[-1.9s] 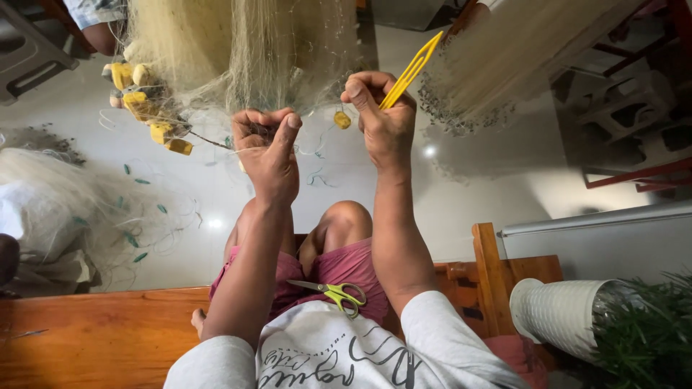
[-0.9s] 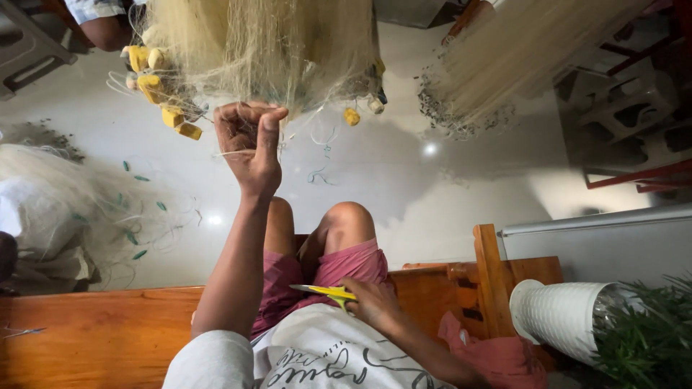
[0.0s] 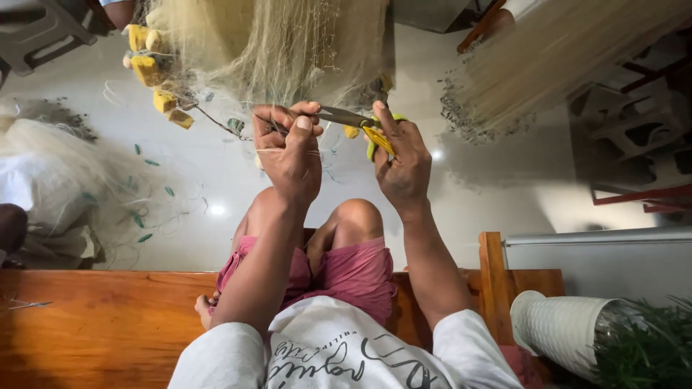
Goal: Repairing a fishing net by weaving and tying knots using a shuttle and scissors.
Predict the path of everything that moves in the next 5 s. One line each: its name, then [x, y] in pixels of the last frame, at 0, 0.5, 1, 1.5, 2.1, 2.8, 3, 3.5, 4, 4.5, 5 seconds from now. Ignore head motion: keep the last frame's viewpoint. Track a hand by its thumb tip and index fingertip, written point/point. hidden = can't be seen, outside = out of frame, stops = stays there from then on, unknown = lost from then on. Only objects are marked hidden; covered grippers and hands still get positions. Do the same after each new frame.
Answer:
yellow netting shuttle: [381, 140] [374, 145] [382, 145] [404, 112] [406, 103] [409, 134] [400, 156] [391, 176] [393, 170] [396, 168] [348, 249]
green-handled scissors: [365, 123] [362, 127] [368, 127] [396, 96] [389, 96] [394, 123] [386, 149] [374, 159] [377, 152] [381, 151] [343, 251]
pale fishing net with yellow floats: [270, 54] [261, 59] [265, 60] [275, 56] [279, 58] [278, 71] [275, 73] [276, 78] [281, 76] [286, 77] [282, 67]
left hand: [303, 119]/[286, 126] [307, 130]/[292, 135] [315, 129]/[297, 136] [311, 125]/[319, 119] [311, 127]/[319, 107] [331, 148]/[306, 148] [321, 148]/[297, 152] [321, 152]/[299, 157] [323, 150]/[305, 155] [322, 151]/[306, 154] [289, 139]/[268, 135]
right hand: [368, 134]/[378, 106] [379, 138]/[375, 111] [387, 136]/[380, 109] [360, 118]/[374, 87] [356, 122]/[368, 94] [357, 140]/[378, 108] [369, 162]/[386, 126] [383, 169]/[374, 143] [393, 166]/[377, 135] [402, 162]/[382, 130] [372, 264]/[364, 259]

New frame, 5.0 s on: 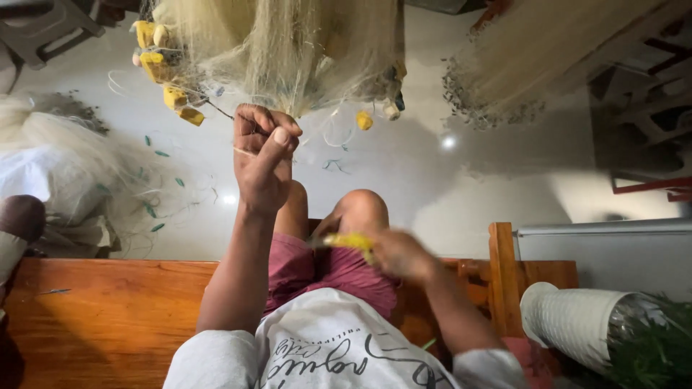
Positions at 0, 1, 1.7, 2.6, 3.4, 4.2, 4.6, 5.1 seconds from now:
yellow netting shuttle: [351, 241] [403, 93] [417, 66] [481, 77] [389, 110] [421, 95] [406, 71] [348, 66]
green-handled scissors: [344, 243] [344, 282] stops
pale fishing net with yellow floats: [276, 54] [258, 40] [278, 34] [278, 54] [287, 56] [297, 51] [288, 47] [267, 46]
left hand: [285, 130]/[264, 126] [298, 127]/[310, 130] [306, 129]/[316, 129] [338, 120]/[342, 120] [331, 124]/[338, 123] [316, 119]/[320, 119] [309, 131]/[316, 130] [304, 137]/[311, 134]
right hand: [375, 256]/[368, 250] [398, 109]/[376, 91] [430, 57]/[410, 41] [494, 59]/[483, 38] [360, 148]/[368, 120] [384, 103]/[386, 101] [369, 66]/[366, 58] [340, 58]/[323, 57]

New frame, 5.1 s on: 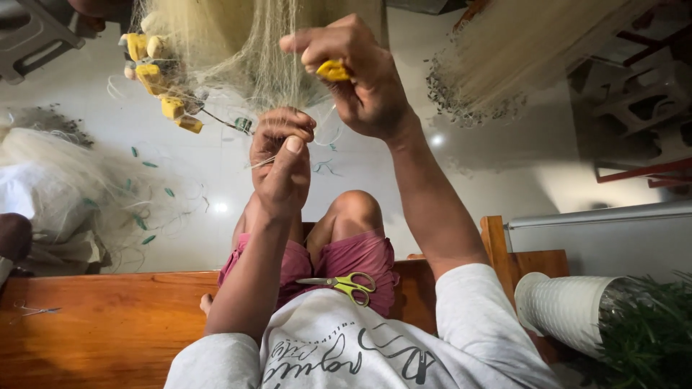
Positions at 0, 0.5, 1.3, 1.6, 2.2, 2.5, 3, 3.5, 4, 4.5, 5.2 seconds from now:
yellow netting shuttle: [334, 71] [376, 94] [388, 101] [370, 106] [371, 122] [371, 133] [356, 99] [326, 63] [326, 170] [377, 92] [398, 147]
pale fishing net with yellow floats: [254, 54] [245, 50] [246, 52] [247, 59] [257, 62] [264, 64] [263, 57] [259, 49] [264, 39] [262, 40] [258, 52]
left hand: [295, 142]/[301, 139] [282, 108]/[292, 112] [331, 107]/[326, 103] [327, 105]/[316, 105] [323, 116]/[308, 119] [324, 117]/[306, 126] [314, 112]/[296, 117] [348, 96]/[328, 100] [343, 85]/[323, 89] [346, 92]/[324, 97] [340, 105]/[319, 110]
right hand: [326, 64]/[310, 64] [354, 85]/[349, 84] [368, 95]/[365, 87] [351, 100]/[354, 92] [346, 106]/[347, 101] [347, 113]/[347, 109] [373, 95]/[369, 91] [349, 73]/[337, 51] [350, 184]/[342, 163] [389, 113]/[391, 89] [380, 154]/[365, 160]

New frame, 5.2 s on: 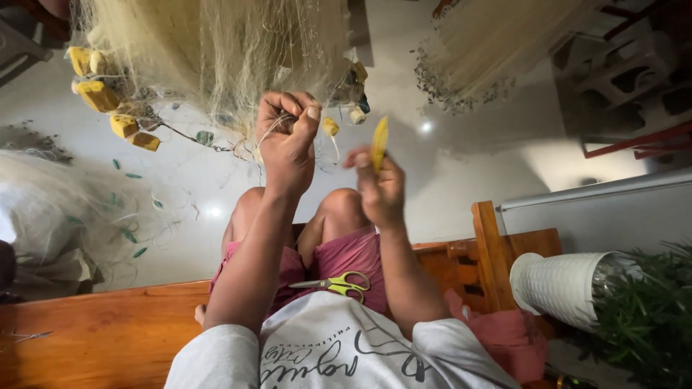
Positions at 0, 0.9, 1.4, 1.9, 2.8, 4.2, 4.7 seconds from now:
yellow netting shuttle: [378, 146] [344, 192] [344, 67] [282, 90] [339, 187] [258, 101] [344, 120]
pale fishing net with yellow floats: [222, 59] [222, 52] [203, 48] [202, 46] [213, 61] [209, 42] [215, 45]
left hand: [314, 108]/[294, 114] [283, 127]/[244, 128] [248, 87]/[236, 113] [271, 92]/[265, 103] [295, 100]/[269, 118] [277, 100]/[285, 87] [244, 91]/[235, 103]
right hand: [361, 155]/[346, 162] [358, 213]/[322, 204] [337, 72]/[312, 70] [282, 124]/[278, 57] [316, 188]/[304, 184] [273, 104]/[265, 81] [338, 138]/[339, 138]

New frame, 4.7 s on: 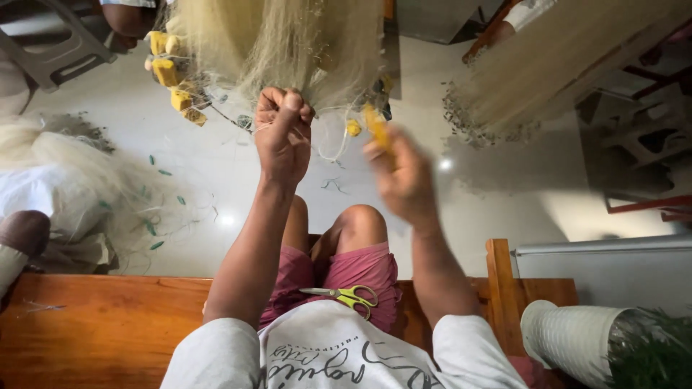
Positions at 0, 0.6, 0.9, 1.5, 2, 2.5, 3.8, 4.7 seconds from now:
yellow netting shuttle: [378, 130] [304, 105] [289, 92] [459, 90] [373, 107] [385, 96] [392, 153] [412, 156]
pale fishing net with yellow floats: [276, 56] [274, 59] [267, 50] [265, 56] [267, 55] [272, 52] [267, 72] [267, 67]
left hand: [293, 97]/[283, 107] [200, 102]/[203, 104] [215, 113]/[217, 116] [296, 109]/[285, 114] [354, 111]/[300, 100] [325, 105]/[300, 105] [288, 119]/[279, 115] [304, 131]/[263, 123]
right hand: [371, 145]/[372, 146] [327, 111]/[299, 90] [288, 89]/[283, 78] [453, 93]/[438, 74] [384, 121]/[377, 109] [382, 110]/[377, 71] [378, 148]/[382, 165] [380, 149]/[381, 170]

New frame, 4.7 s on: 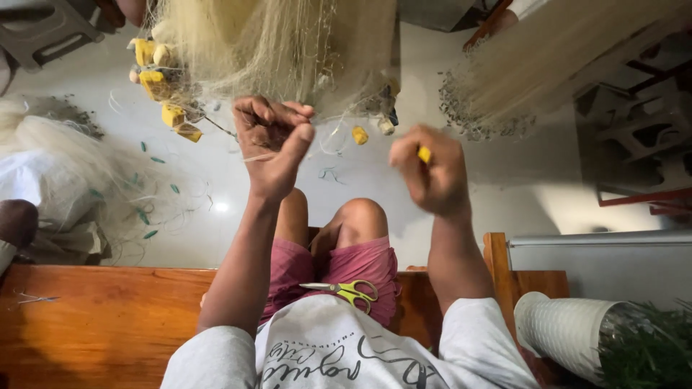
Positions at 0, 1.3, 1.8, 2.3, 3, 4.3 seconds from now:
yellow netting shuttle: [425, 155] [542, 122] [411, 200] [401, 189] [412, 201] [410, 95]
pale fishing net with yellow floats: [276, 56] [295, 43] [301, 43] [289, 57] [265, 44] [289, 57]
left hand: [313, 125]/[270, 116] [332, 68]/[314, 73] [342, 78]/[315, 77] [272, 102]/[276, 100] [327, 99]/[289, 108] [344, 102]/[319, 110]
right hand: [393, 147]/[392, 168] [534, 101]/[522, 68] [396, 206]/[384, 213] [407, 193]/[392, 182] [428, 207]/[406, 194] [390, 77]/[387, 86]

